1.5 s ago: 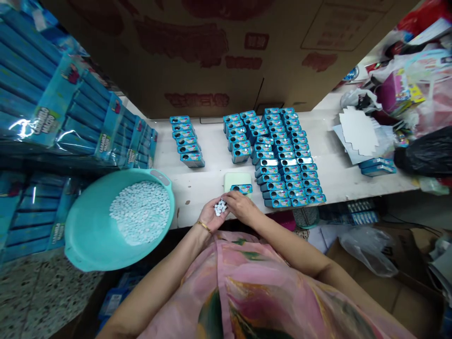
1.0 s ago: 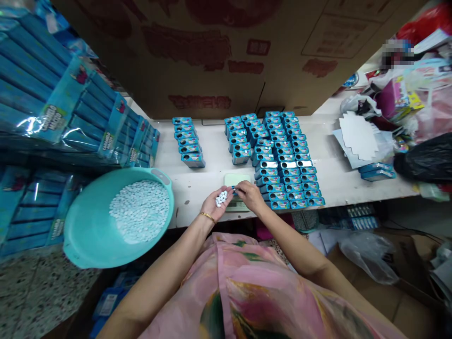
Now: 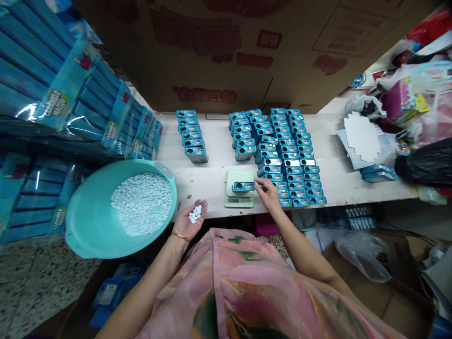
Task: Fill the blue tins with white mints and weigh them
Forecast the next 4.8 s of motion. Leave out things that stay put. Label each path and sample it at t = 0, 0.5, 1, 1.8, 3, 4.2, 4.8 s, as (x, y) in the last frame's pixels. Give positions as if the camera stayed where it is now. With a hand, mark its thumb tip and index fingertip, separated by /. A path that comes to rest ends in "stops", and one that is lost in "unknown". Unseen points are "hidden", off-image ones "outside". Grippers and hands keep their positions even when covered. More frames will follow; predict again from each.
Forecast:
blue mint tin: (244, 186) (244, 186) (244, 186) (225, 191) (191, 160) stops
blue mint tin: (246, 152) (246, 152) (246, 152) (246, 152) (246, 152) (241, 154) (239, 184)
handful of white mints: (196, 214) (198, 212) (203, 210) (210, 198) (191, 211) (197, 213) (198, 212)
left hand: (196, 206)/(198, 200) (198, 204)/(201, 198) (203, 203)/(205, 197) (210, 190)/(212, 187) (191, 203)/(192, 198) (196, 205)/(199, 201) (199, 204)/(203, 199)
right hand: (257, 186)/(255, 181) (253, 190)/(256, 176) (247, 192)/(249, 179) (236, 196)/(229, 185) (248, 153)/(245, 149) (238, 154)/(233, 153) (232, 193)/(226, 189)

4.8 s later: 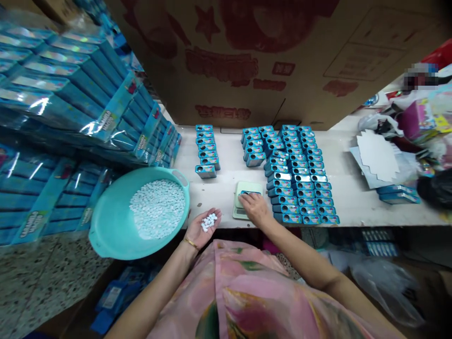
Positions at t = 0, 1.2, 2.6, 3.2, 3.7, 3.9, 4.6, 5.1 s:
blue mint tin: (249, 196) (250, 196) (250, 196) (250, 196) (250, 196) (250, 196) (208, 180) (208, 177)
handful of white mints: (208, 221) (220, 217) (223, 220) (217, 220) (210, 234) (211, 232) (194, 231) (191, 230)
left hand: (210, 213)/(214, 209) (221, 209)/(225, 205) (225, 208)/(229, 206) (219, 209)/(226, 204) (213, 220)/(223, 214) (216, 219)/(225, 214) (194, 221)/(198, 217) (191, 220)/(194, 215)
right hand: (241, 205)/(236, 200) (230, 212)/(226, 208) (232, 215)/(227, 211) (248, 196)/(243, 194) (217, 235)/(213, 231) (215, 236)/(210, 233) (212, 183)/(208, 177) (255, 159)/(254, 162)

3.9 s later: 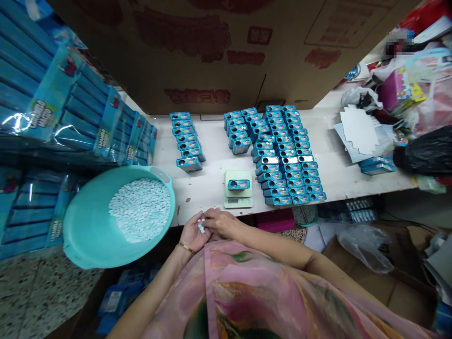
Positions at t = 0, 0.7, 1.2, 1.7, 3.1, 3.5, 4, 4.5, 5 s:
blue mint tin: (239, 185) (192, 173) stops
blue mint tin: (242, 145) (242, 145) (239, 146) (234, 184) stops
handful of white mints: (201, 226) (183, 227) (179, 227) (195, 218) (200, 222) (197, 223) (197, 223) (198, 222) (188, 222)
left hand: (205, 213)/(214, 206) (182, 218)/(185, 213) (178, 218)/(180, 212) (196, 208)/(202, 203) (203, 211)/(210, 207) (200, 213)/(204, 209) (201, 214)/(203, 211) (201, 213)/(204, 209) (191, 213)/(192, 210)
right hand: (205, 230)/(201, 228) (197, 176)/(192, 170) (240, 146)/(240, 149) (228, 193)/(226, 191) (236, 183)/(230, 181) (256, 175)/(253, 173) (252, 180)/(248, 178) (233, 183)/(228, 183) (242, 188)/(239, 173)

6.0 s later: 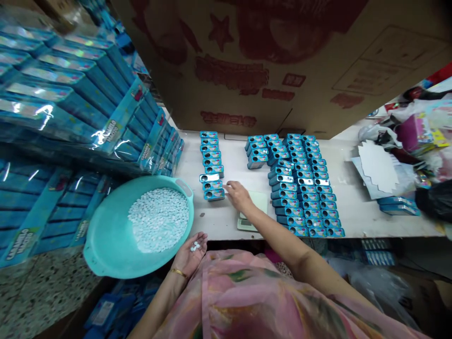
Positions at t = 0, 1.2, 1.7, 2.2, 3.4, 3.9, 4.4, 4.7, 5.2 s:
blue mint tin: (258, 152) (258, 152) (258, 152) (258, 152) (255, 164) (254, 207) (254, 207) (253, 210) (257, 208)
handful of white mints: (196, 246) hidden hidden (221, 241) (200, 244) (213, 237) (210, 242) (216, 238) hidden
left hand: (199, 236)/(200, 234) (212, 228)/(221, 222) (214, 228)/(225, 223) (222, 231)/(226, 230) (201, 237)/(203, 235) (214, 229)/(216, 229) (211, 234)/(213, 233) (216, 230)/(220, 229) (213, 231)/(222, 230)
right hand: (228, 190)/(223, 184) (216, 243)/(210, 237) (218, 243)/(213, 239) (234, 235)/(228, 228) (260, 165)/(258, 167) (260, 209)/(254, 207) (263, 206)/(257, 206) (255, 210)/(248, 208) (220, 251)/(216, 244)

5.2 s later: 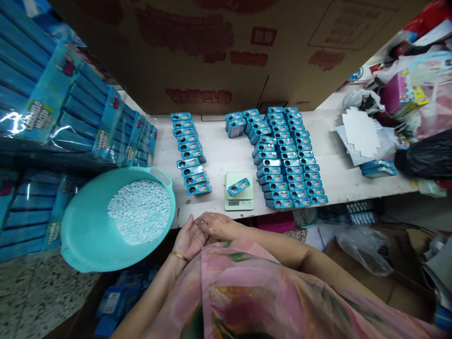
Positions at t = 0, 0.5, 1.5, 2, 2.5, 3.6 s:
handful of white mints: hidden hidden hidden (159, 215) (141, 222) (174, 239)
left hand: (196, 216)/(205, 213) (206, 207)/(216, 206) (165, 204)/(157, 199) (160, 210)/(159, 209) (137, 213)/(137, 220) (177, 224)/(176, 231)
right hand: (204, 233)/(200, 227) (215, 217)/(210, 214) (249, 194)/(243, 192) (250, 201)/(244, 199) (219, 221)/(212, 219) (234, 125)/(228, 110)

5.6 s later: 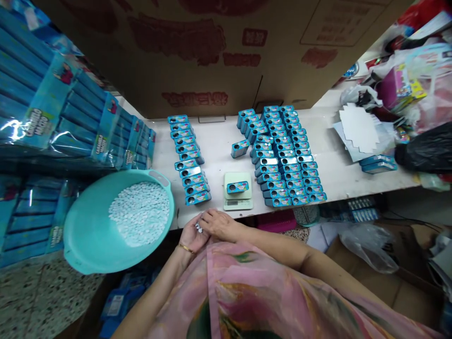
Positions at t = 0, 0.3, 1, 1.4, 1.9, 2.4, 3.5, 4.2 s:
blue mint tin: (237, 187) (237, 187) (237, 187) (237, 187) (237, 187) (237, 187) (216, 156) (198, 125)
handful of white mints: (198, 227) (205, 222) (205, 224) (206, 228) (209, 222) (208, 220) (185, 216) (176, 226)
left hand: (204, 215)/(208, 210) (207, 212)/(210, 208) (206, 209)/(217, 205) (209, 213)/(215, 211) (212, 211)/(218, 210) (210, 209)/(217, 206) (186, 206)/(187, 206) (179, 217)/(180, 215)
right hand: (207, 228)/(203, 226) (215, 216)/(210, 212) (210, 228)/(204, 221) (212, 227)/(206, 224) (226, 204)/(222, 203) (235, 186)/(232, 186) (221, 160)/(217, 151) (241, 149)/(232, 142)

